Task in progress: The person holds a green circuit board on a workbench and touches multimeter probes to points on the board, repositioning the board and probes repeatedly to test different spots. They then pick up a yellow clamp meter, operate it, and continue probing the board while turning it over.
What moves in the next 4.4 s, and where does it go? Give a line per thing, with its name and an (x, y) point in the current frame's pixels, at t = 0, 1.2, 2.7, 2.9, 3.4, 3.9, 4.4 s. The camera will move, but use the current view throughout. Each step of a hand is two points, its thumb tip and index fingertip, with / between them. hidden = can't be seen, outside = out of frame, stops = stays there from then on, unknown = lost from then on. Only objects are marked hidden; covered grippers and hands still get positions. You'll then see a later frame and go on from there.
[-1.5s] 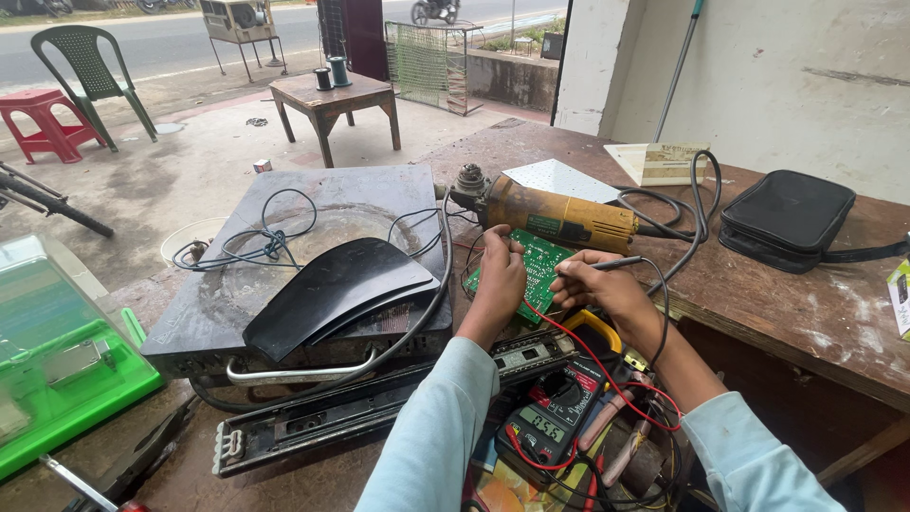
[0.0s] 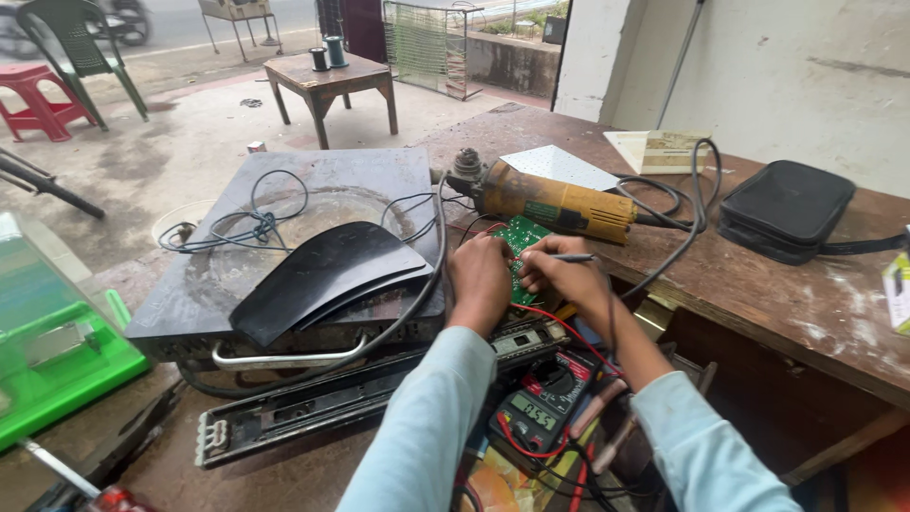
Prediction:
green circuit board: (520, 259) (542, 269) stops
black multimeter probe: (560, 257) (590, 273) (572, 273) stops
left hand: (501, 252)/(506, 257) (509, 262)/(519, 257) (505, 273)/(517, 270) stops
right hand: (526, 252)/(523, 261) (556, 258)/(547, 267) (539, 272)/(534, 270) stops

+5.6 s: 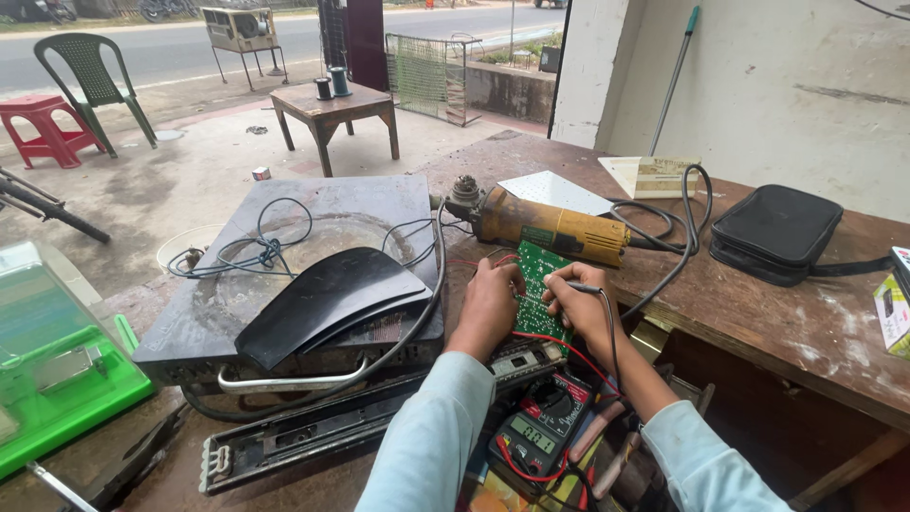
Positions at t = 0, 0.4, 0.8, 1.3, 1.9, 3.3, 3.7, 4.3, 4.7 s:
red multimeter test lead: (513, 313) (516, 314) (517, 296) (520, 291) (518, 297) stops

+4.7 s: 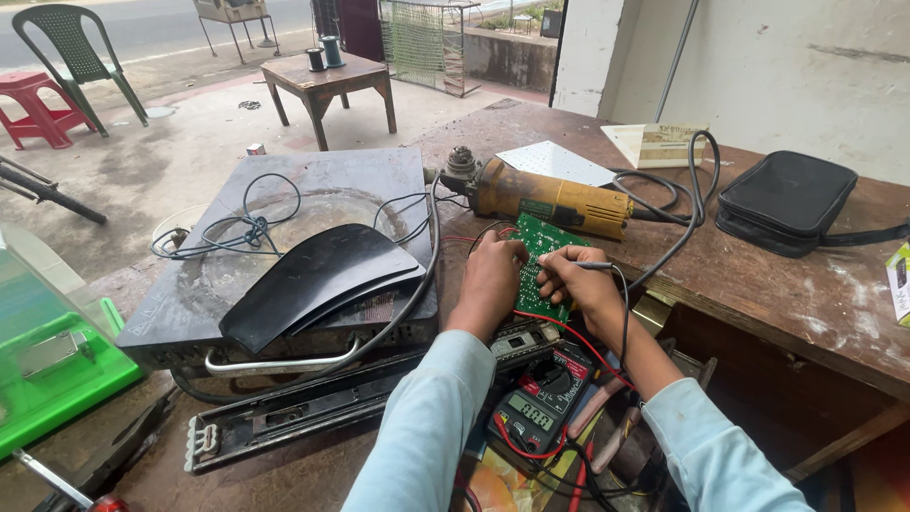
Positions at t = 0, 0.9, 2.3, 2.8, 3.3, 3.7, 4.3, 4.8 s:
red multimeter test lead: (518, 274) (522, 270) (520, 270) (516, 264) (507, 259) (509, 262) (508, 262) (515, 253)
left hand: (517, 261)/(525, 259) (520, 254)/(522, 249) (516, 263)/(519, 259) (512, 259)/(518, 249) (500, 249)/(500, 244) (497, 249)/(516, 244) (508, 240)/(525, 242) (518, 235)/(533, 227)

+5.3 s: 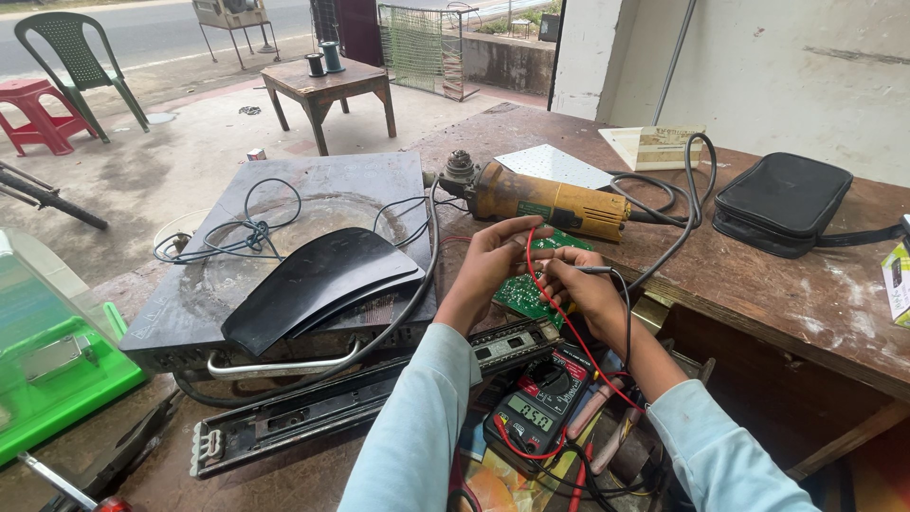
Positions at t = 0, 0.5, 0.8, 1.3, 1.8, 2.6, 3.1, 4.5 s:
left hand: (525, 236)/(537, 222) (532, 241)/(525, 232) (518, 240)/(510, 235) (515, 238)/(508, 232) (517, 239)/(514, 233) (522, 240)/(520, 234) stops

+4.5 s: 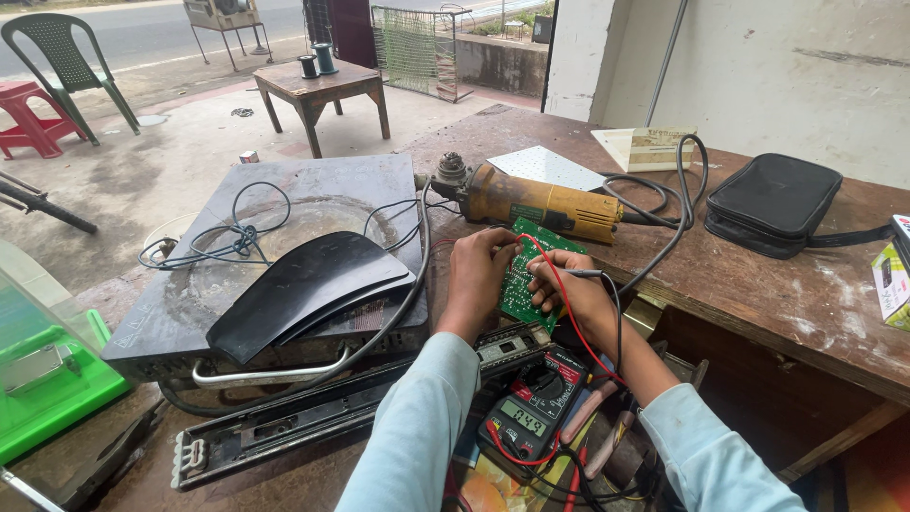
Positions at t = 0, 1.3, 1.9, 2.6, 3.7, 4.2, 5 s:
red multimeter test lead: (526, 236) (526, 235) (528, 236) (530, 246) (528, 238) (503, 253) (495, 256)
left hand: (518, 245)/(516, 239) (515, 250)/(514, 244) (517, 251)/(515, 246) (515, 268)/(515, 259) (518, 252)/(511, 253) (511, 243)/(506, 241) (501, 239)/(495, 241)

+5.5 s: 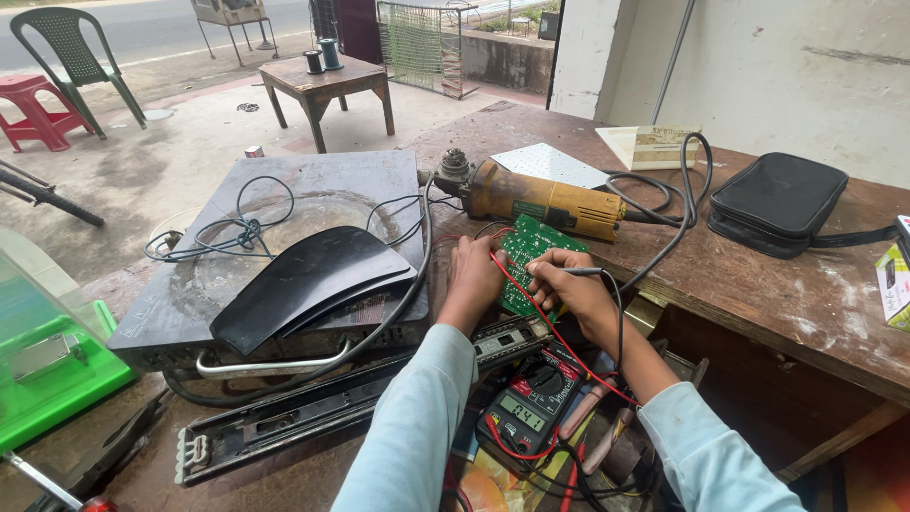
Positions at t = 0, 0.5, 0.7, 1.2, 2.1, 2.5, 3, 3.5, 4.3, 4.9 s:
red multimeter test lead: (495, 259) (500, 266) (505, 273) (513, 280) stops
left hand: (504, 253)/(499, 248) (512, 261)/(511, 256) (510, 266)/(514, 261) (505, 273)/(522, 261) (516, 268)/(527, 266) stops

